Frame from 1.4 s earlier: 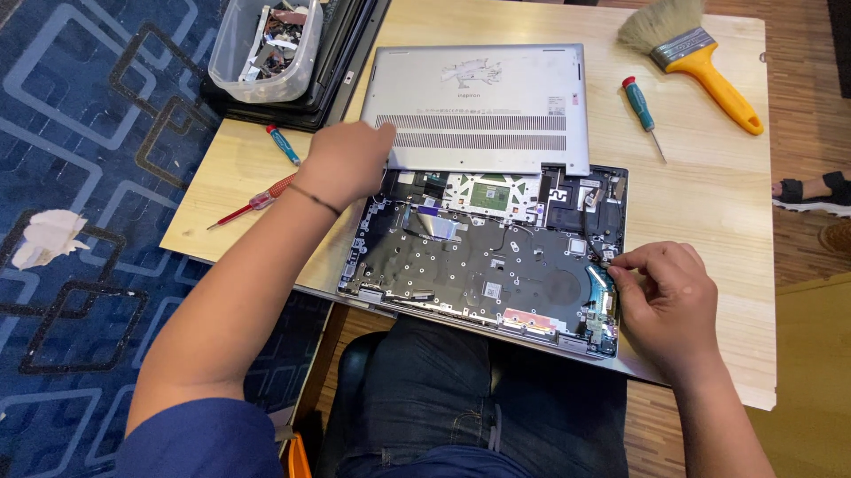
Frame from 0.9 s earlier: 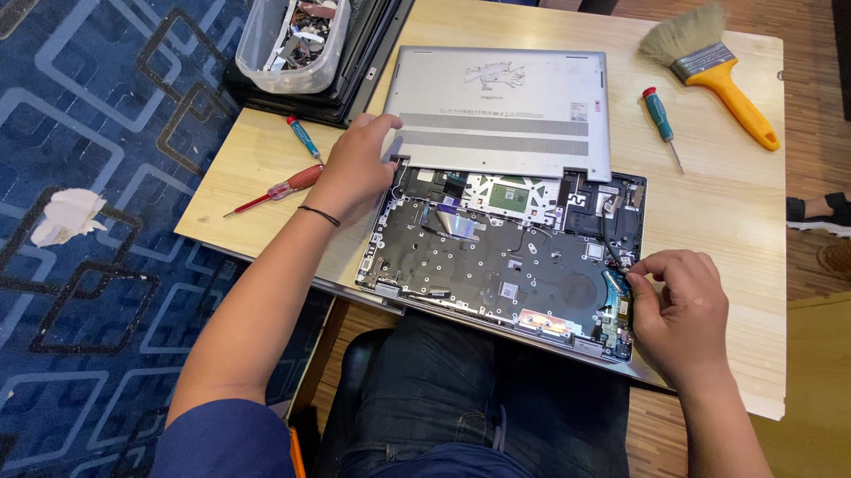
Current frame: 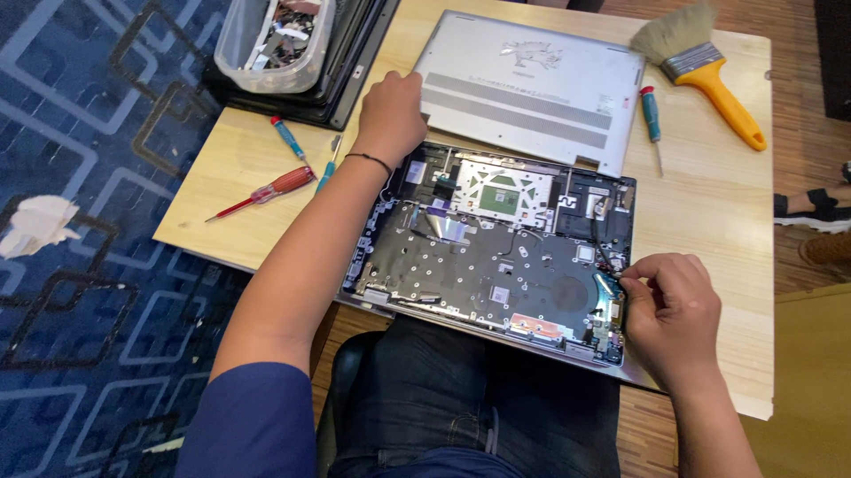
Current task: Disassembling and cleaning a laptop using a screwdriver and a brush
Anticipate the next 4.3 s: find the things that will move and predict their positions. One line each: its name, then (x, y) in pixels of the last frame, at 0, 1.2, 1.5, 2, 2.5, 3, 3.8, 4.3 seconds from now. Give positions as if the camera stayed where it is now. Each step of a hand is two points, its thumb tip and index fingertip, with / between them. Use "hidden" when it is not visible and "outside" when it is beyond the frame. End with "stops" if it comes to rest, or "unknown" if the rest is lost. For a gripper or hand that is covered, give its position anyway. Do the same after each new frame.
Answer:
left hand: (412, 113)/(412, 99) (578, 265)/(590, 261) (582, 262)/(591, 258) (599, 260)/(603, 261) (599, 257)/(604, 263) (591, 258)/(603, 263) (602, 252)/(607, 261) (591, 250)/(606, 260)
right hand: (636, 279)/(632, 283) (617, 278)/(622, 273) (611, 275)/(610, 272) (617, 279)/(613, 278) (616, 285)/(619, 278) (616, 287)/(616, 282) (615, 298)/(619, 298) (618, 297)/(619, 294)

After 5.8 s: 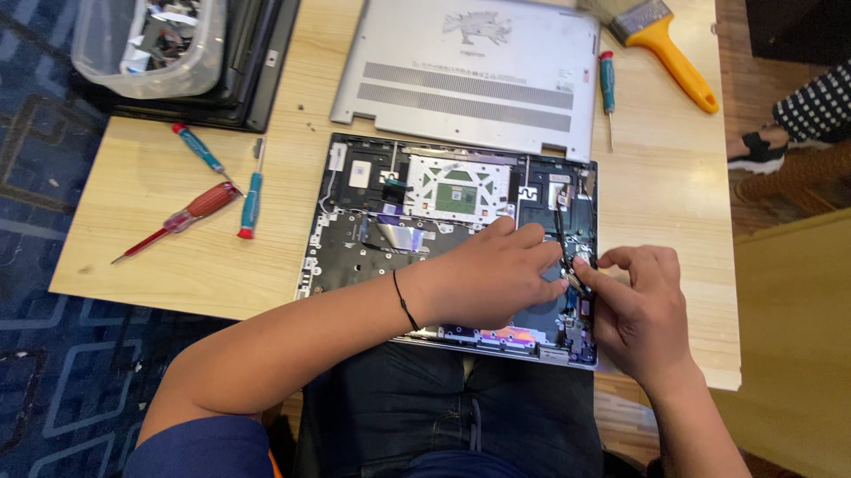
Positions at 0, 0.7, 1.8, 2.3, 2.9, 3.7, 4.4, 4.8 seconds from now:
silver laptop bottom cover: (469, 72) (469, 67) (450, 214) (442, 249) (439, 245) (439, 250) (437, 256) (423, 272)
left hand: (529, 293)/(559, 287) (373, 103)/(359, 58) (311, 265)/(318, 234) (307, 305)/(311, 276) (303, 306)/(300, 270) (310, 348)/(308, 322) (321, 337)/(304, 313) (307, 360)/(318, 342)
right hand: (603, 280)/(575, 262) (582, 152)/(583, 129) (608, 321)/(610, 306) (586, 367)/(587, 350) (584, 365)/(577, 347) (581, 358)/(584, 339) (571, 355)/(579, 330) (471, 361)/(471, 341)

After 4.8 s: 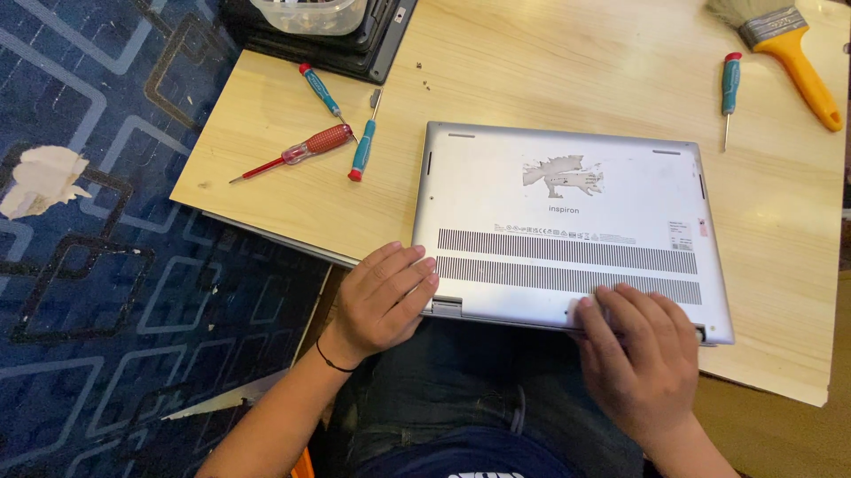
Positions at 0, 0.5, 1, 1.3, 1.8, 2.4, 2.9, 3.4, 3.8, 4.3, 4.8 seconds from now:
silver laptop bottom cover: (565, 223) (591, 219) (601, 213) (606, 211) (589, 214) (574, 220) (577, 219) (586, 215) (597, 212) (603, 222) (574, 240)
laptop body with exposed internals: hidden (555, 322) (681, 320) (697, 314) (575, 323) (561, 326) (572, 326) (621, 331) (629, 328) (617, 334) hidden
left hand: (424, 294)/(437, 279) (437, 301)/(451, 289) (446, 315)/(455, 299) (453, 313)/(460, 299) (467, 290)/(478, 280) (477, 285)/(486, 277) (545, 272)/(553, 268) (602, 286)/(619, 281) (607, 283)/(621, 280) (595, 312)/(591, 319) (572, 323)/(584, 325)
right hand: (578, 325)/(583, 304) (607, 325)/(595, 291) (522, 316)/(511, 293) (544, 335)/(525, 296) (677, 331)/(667, 297) (752, 348)/(753, 323) (758, 373)/(765, 343) (742, 363)/(754, 342) (732, 376)/(781, 352) (773, 415)/(774, 360) (697, 380)/(719, 332)

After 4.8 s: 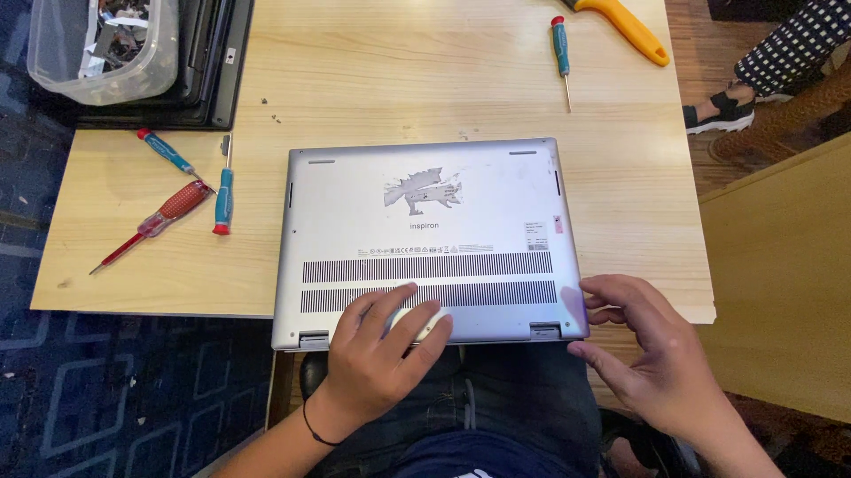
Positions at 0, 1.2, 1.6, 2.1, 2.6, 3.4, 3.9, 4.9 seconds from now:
silver laptop bottom cover: (425, 242) (413, 230) (421, 219) (423, 221) (413, 220) (411, 218) (405, 208) (384, 165)
laptop body with exposed internals: hidden hidden hidden hidden hidden (418, 317) (409, 313) (360, 248)
left hand: (434, 326)/(446, 324) (347, 165)/(343, 143) (362, 164)/(363, 131) (369, 215)/(369, 168) (473, 293)/(488, 284) (338, 325)/(284, 278) (290, 305)/(241, 270) (224, 241)/(166, 171)
right hand: (575, 340)/(581, 290) (611, 353)/(592, 304) (592, 333)/(575, 285) (566, 327)/(572, 275) (572, 317)/(558, 287) (588, 304)/(568, 289) (621, 290)/(600, 276) (586, 273)/(563, 257)

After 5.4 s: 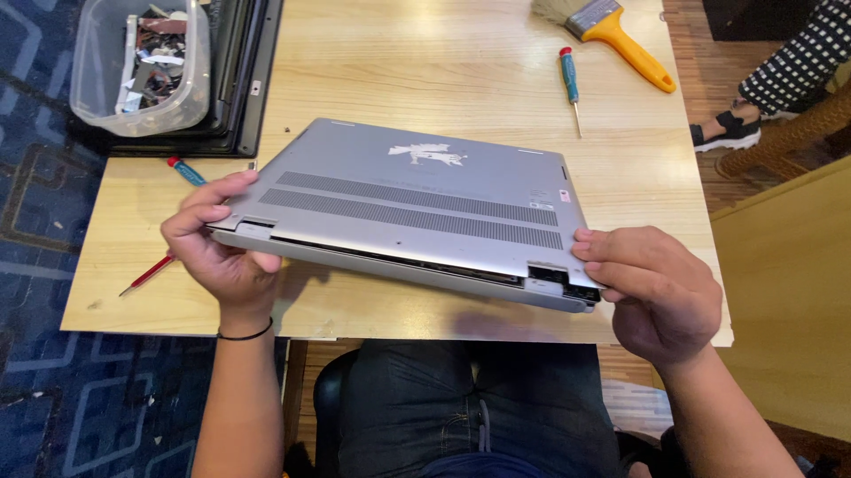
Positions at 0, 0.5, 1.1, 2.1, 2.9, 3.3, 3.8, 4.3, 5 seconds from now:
silver laptop bottom cover: (419, 193) (414, 203) (414, 202) (407, 209) (423, 230) (446, 213) stops
laptop body with exposed internals: (399, 270) (390, 286) (387, 290) (374, 313) (401, 339) (448, 311) (460, 299) (522, 293) (532, 304)
left hand: (276, 270)/(217, 213) (252, 284)/(193, 225) (250, 286)/(193, 225) (247, 300)/(186, 239) (287, 338)/(239, 293) (344, 327)/(315, 309) (368, 324)/(354, 278) (501, 258)/(522, 241) (499, 271)/(510, 277)
right hand: (614, 287)/(589, 276) (620, 292)/(594, 289) (578, 340)/(588, 294) (593, 339)/(554, 286) (623, 340)/(589, 299) (626, 287)/(602, 271) (616, 262)/(608, 262) (631, 233)/(623, 267) (575, 88)/(581, 40)

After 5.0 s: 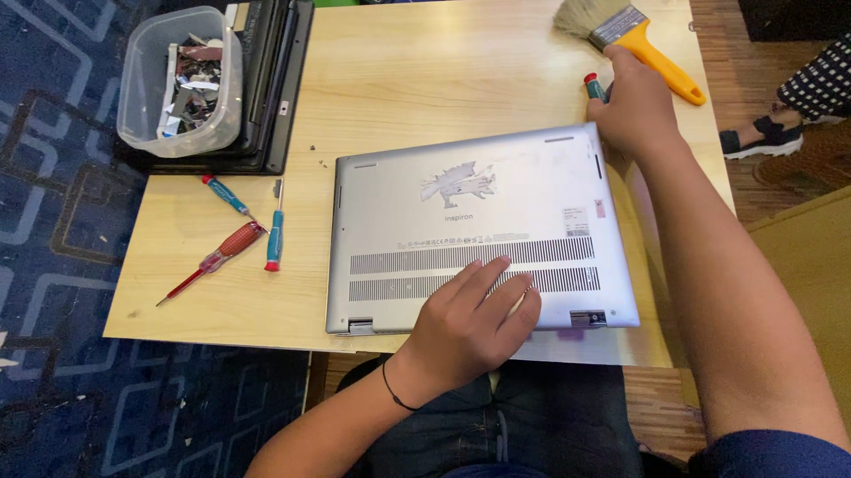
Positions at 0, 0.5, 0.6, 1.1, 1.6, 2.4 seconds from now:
silver laptop bottom cover: (472, 232) (472, 237) (473, 239) (483, 240) (478, 262) (468, 248)
laptop body with exposed internals: (553, 329) (572, 336) (579, 336) (589, 335) (336, 256) (336, 256)
teal screwdriver with red cap: (596, 93) (721, 295) (719, 313) (709, 344) (674, 356) (622, 374)
left hand: (520, 295)/(531, 301) (552, 322)/(565, 309) (549, 312)/(563, 305) (556, 315)/(569, 296) (545, 393)/(560, 377) (411, 334)/(348, 276)
right hand: (600, 103)/(607, 55) (714, 295)/(750, 239) (705, 310)/(749, 262) (694, 324)/(738, 297) (626, 327)/(610, 283) (598, 331)/(605, 246)

